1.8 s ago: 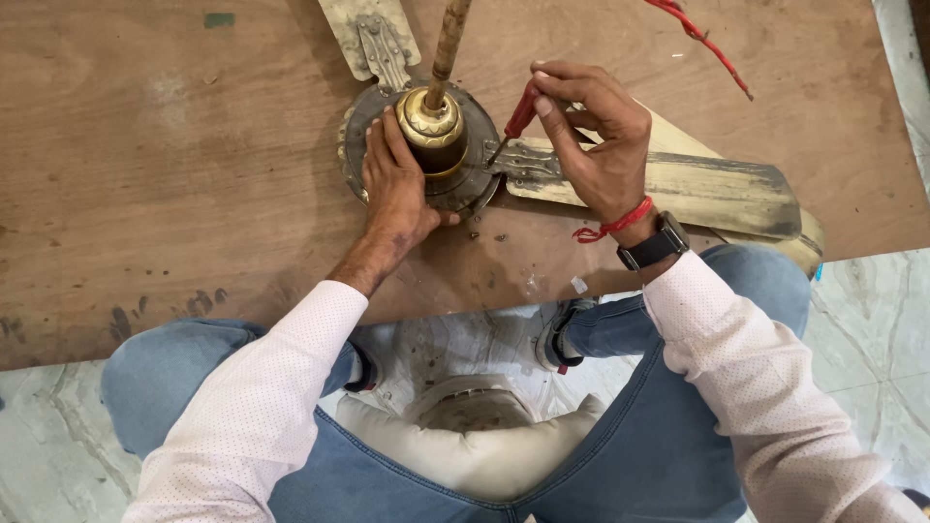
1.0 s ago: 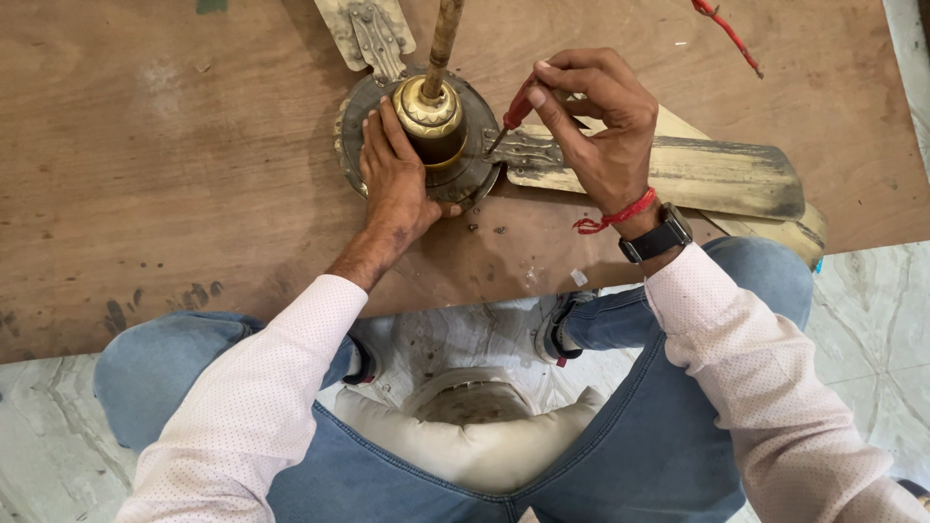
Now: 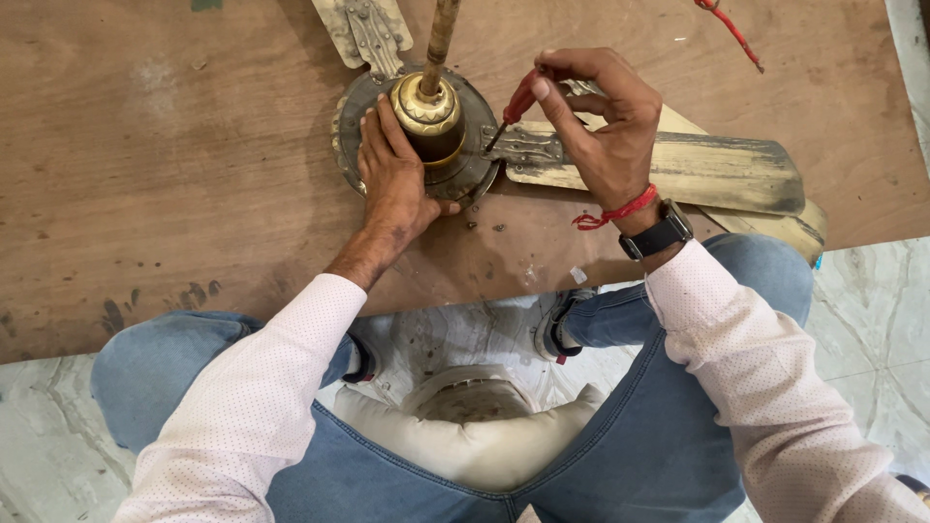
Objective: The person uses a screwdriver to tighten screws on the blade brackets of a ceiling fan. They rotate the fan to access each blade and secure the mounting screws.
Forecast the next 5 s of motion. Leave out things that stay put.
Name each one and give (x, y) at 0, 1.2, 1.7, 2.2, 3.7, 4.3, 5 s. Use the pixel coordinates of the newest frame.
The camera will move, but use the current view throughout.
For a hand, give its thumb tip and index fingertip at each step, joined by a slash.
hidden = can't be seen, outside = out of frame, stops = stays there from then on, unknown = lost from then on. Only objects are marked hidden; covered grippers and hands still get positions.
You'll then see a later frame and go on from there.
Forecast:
right hand: (539, 81)/(545, 56) (532, 85)/(543, 70) stops

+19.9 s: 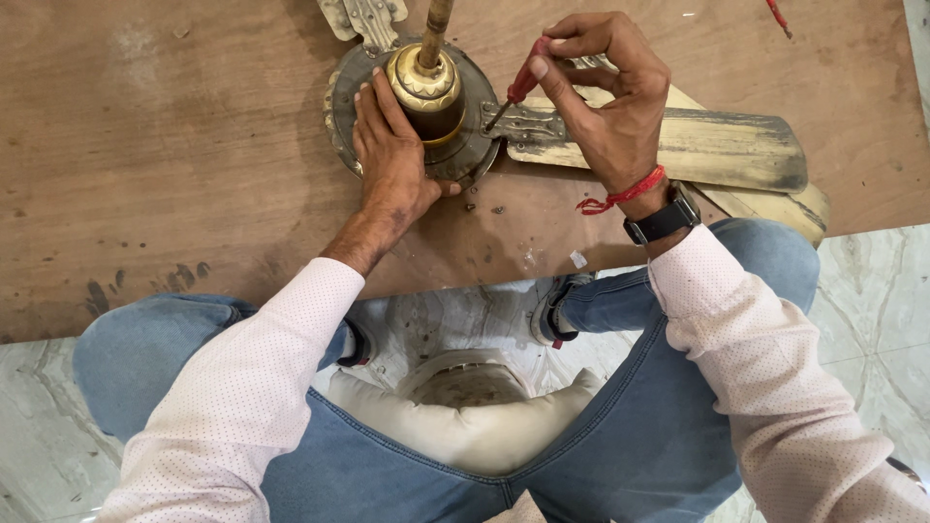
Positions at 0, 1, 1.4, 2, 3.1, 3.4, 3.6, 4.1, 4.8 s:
right hand: (537, 59)/(552, 49) (545, 57)/(554, 43) (537, 60)/(552, 46) (538, 60)/(551, 42) (542, 57)/(552, 34) (540, 57)/(553, 34) (541, 56)/(553, 11) (538, 58)/(548, 25) (533, 62)/(551, 37)

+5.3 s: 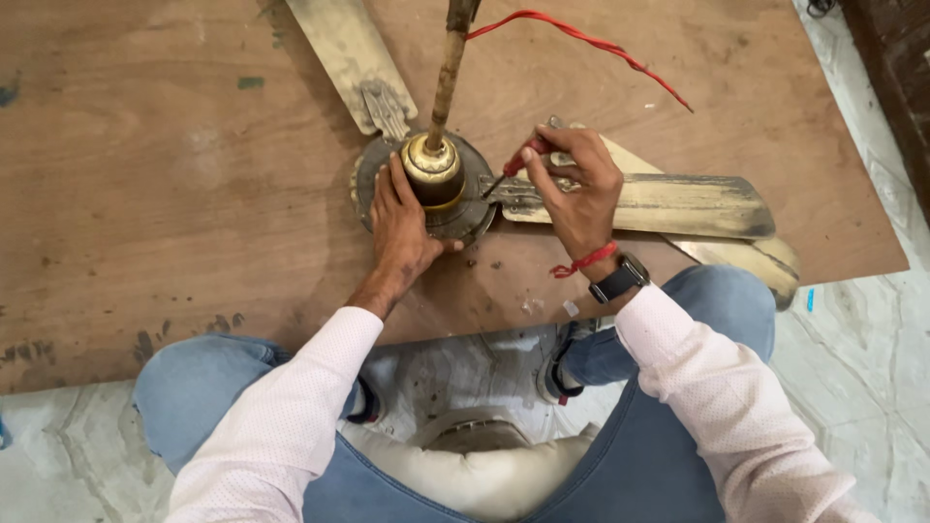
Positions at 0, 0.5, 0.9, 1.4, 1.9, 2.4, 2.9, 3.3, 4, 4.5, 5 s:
red-handled screwdriver: (513, 166) (537, 168) (532, 169) (533, 171) (533, 166) (527, 169) (544, 160) (531, 164) (537, 190) hidden hidden
cream fan blade with metal bracket: (642, 167) (642, 167) (642, 167) (642, 167) (642, 167) (642, 167) (642, 167) (642, 167) (642, 167) (626, 178) (618, 176)
right hand: (529, 151)/(540, 127) (558, 140)/(569, 118) (551, 142)/(560, 118) (550, 142)/(561, 121) (551, 135)/(557, 115) (545, 139)/(552, 117) (558, 107)/(555, 96) (499, 159)/(512, 153) (500, 189)/(505, 178) (545, 155)/(557, 124) (534, 162)/(540, 128)

